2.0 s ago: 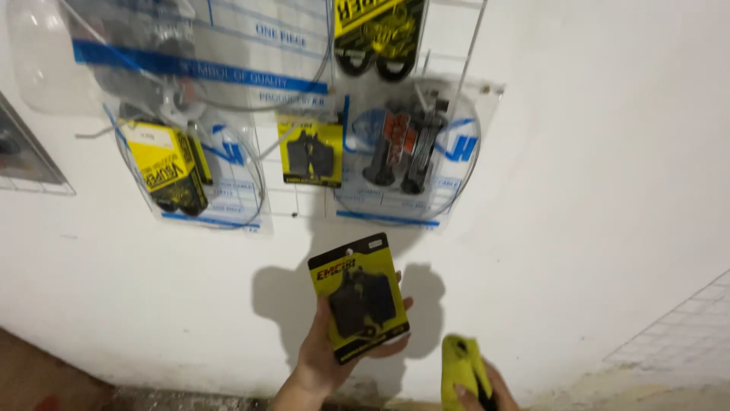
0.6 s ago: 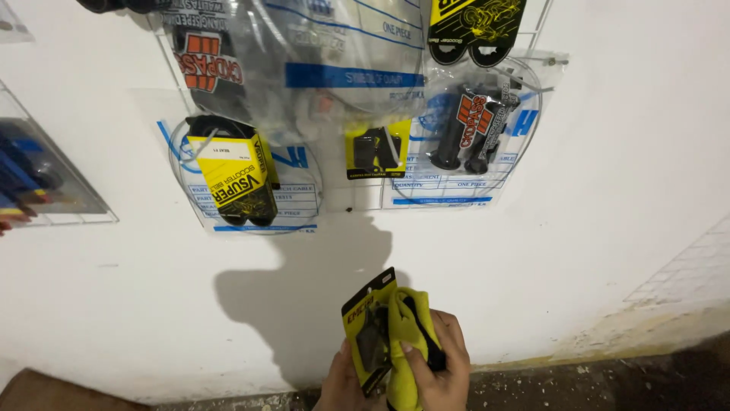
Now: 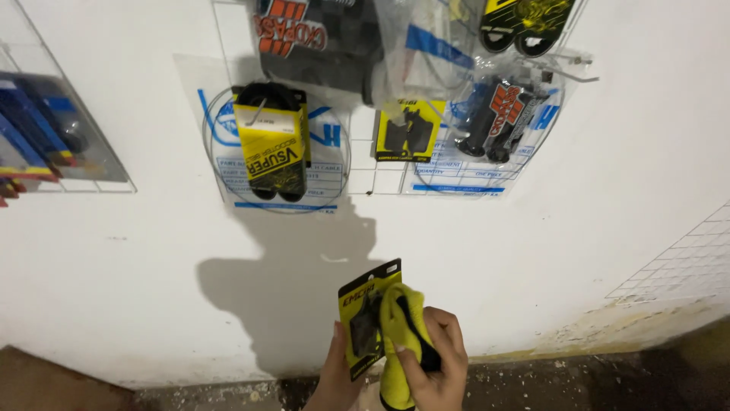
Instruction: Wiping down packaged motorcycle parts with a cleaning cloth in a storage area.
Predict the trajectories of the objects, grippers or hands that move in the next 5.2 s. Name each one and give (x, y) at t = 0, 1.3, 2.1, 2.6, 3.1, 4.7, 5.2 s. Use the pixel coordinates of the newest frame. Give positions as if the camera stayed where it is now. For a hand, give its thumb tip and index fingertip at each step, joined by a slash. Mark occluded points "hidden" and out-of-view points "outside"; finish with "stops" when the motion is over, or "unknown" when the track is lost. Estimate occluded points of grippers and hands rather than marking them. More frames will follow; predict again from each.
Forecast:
yellow and black brake pad package: (367, 319) (362, 330) (363, 326) (370, 339) (370, 333) (334, 330) (316, 326)
yellow and black cleaning cloth: (405, 340) (413, 348) (374, 370) (387, 388) (370, 404) (364, 368) (346, 360)
left hand: (359, 355)/(353, 318) (341, 353)/(354, 329) (322, 338)/(367, 320) (329, 346)/(375, 323) (327, 358)/(380, 325) (354, 359)/(346, 321) (338, 356)/(336, 320)
right hand: (399, 354)/(409, 317) (408, 355)/(414, 320) (377, 392)/(377, 356) (387, 406)/(392, 364) outside/(387, 383) unknown

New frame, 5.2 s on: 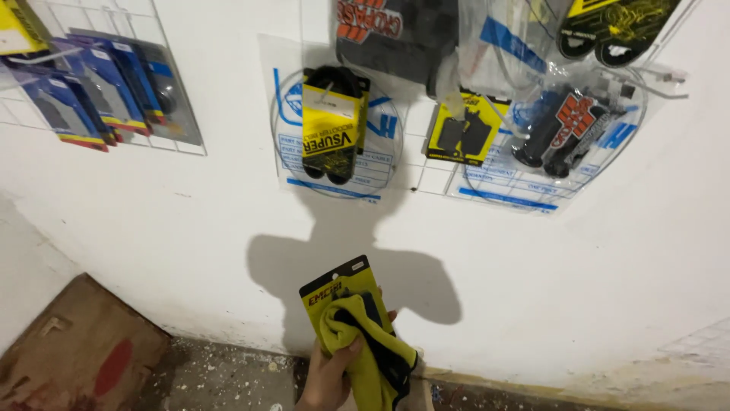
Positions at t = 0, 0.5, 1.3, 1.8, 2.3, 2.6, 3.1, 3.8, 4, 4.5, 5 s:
yellow and black brake pad package: (346, 308) (361, 315) (387, 348) (400, 368) (404, 373) (394, 377) (404, 373) (413, 388) (416, 392) (396, 394) (406, 384)
yellow and black cleaning cloth: (367, 348) (382, 360) (377, 403) (409, 392) (429, 390) (438, 393) (442, 404) (455, 402) (440, 398) (444, 407) outside
left hand: (361, 343)/(365, 309) (377, 352)/(375, 316) (340, 372)/(396, 358) (374, 387)/(414, 384) (367, 383)/(412, 373) (341, 376)/(392, 370) (368, 363)/(415, 351) (378, 390)/(406, 384) outside/(402, 409) (356, 390)/(396, 386) (369, 401)/(414, 385)

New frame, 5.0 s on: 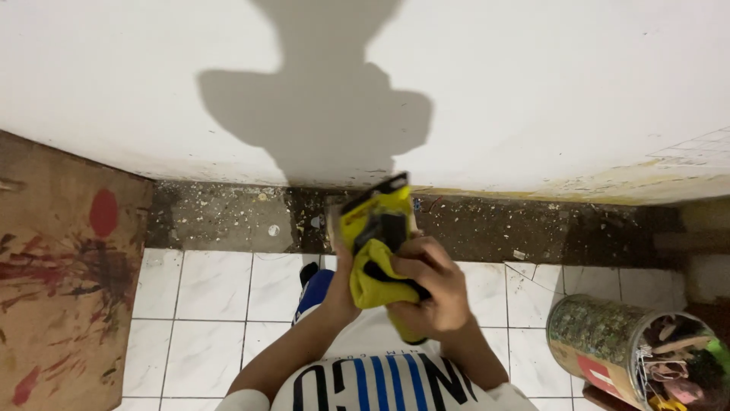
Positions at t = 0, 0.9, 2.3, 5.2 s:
yellow and black brake pad package: (376, 226) (387, 230) (363, 239) (350, 219)
yellow and black cleaning cloth: (382, 281) (392, 283) (415, 245) (380, 264)
left hand: (335, 246)/(386, 225) (358, 245)/(393, 246) (318, 249)/(351, 240) (322, 231)/(358, 212)
right hand: (388, 291)/(390, 274) (398, 281)/(395, 257) (416, 242)/(416, 218) (382, 279)/(382, 227)

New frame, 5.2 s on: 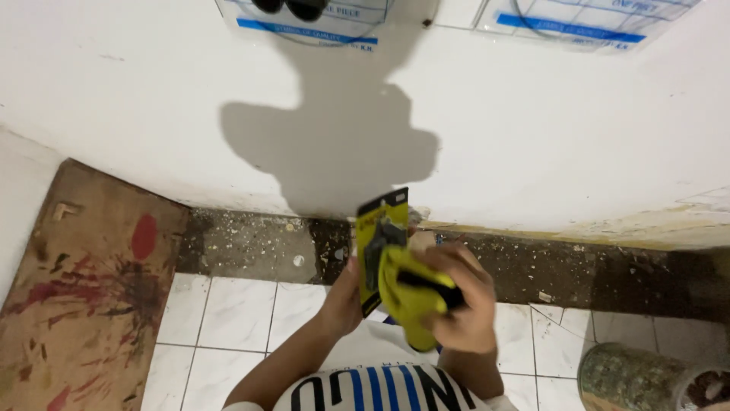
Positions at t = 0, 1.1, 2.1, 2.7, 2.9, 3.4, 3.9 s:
yellow and black brake pad package: (381, 248) (401, 249) (409, 251) (416, 244) stops
left hand: (354, 258)/(388, 241) (368, 246)/(405, 237) (376, 254)/(419, 245) (392, 257)/(411, 247) (398, 258)/(413, 246) (401, 250)/(405, 237) (402, 254)/(410, 245)
right hand: (416, 307)/(417, 257) (423, 284)/(409, 275) (417, 297)/(404, 290) (423, 283)/(410, 271) (422, 288)/(405, 282) (433, 286)/(403, 278) (433, 284)/(406, 276)

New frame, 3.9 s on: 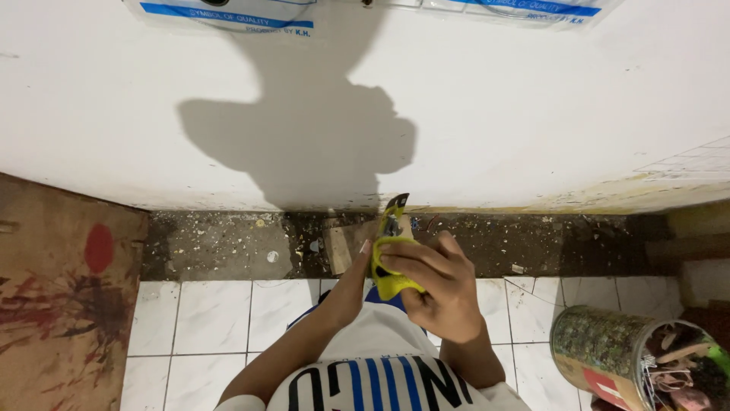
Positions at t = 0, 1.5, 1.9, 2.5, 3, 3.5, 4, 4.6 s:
yellow and black brake pad package: (390, 235) (336, 232) (338, 230) (342, 229) (332, 224) (334, 222) (334, 222) (341, 222)
yellow and black cleaning cloth: (394, 269) (388, 304) (381, 319) (383, 298) (400, 307) (388, 304) (382, 302) (405, 317)
left hand: (377, 244)/(386, 233) (307, 275)/(340, 199) (309, 275)/(344, 196) (312, 272)/(349, 207) (298, 252)/(327, 195) (317, 253)/(350, 203) (329, 245)/(350, 193) (328, 247)/(351, 191)
right hand: (409, 272)/(381, 266) (388, 305)/(374, 290) (389, 318)/(374, 307) (385, 299)/(375, 285) (407, 312)/(380, 274) (390, 305)/(368, 269) (382, 305)/(364, 276) (398, 319)/(400, 298)

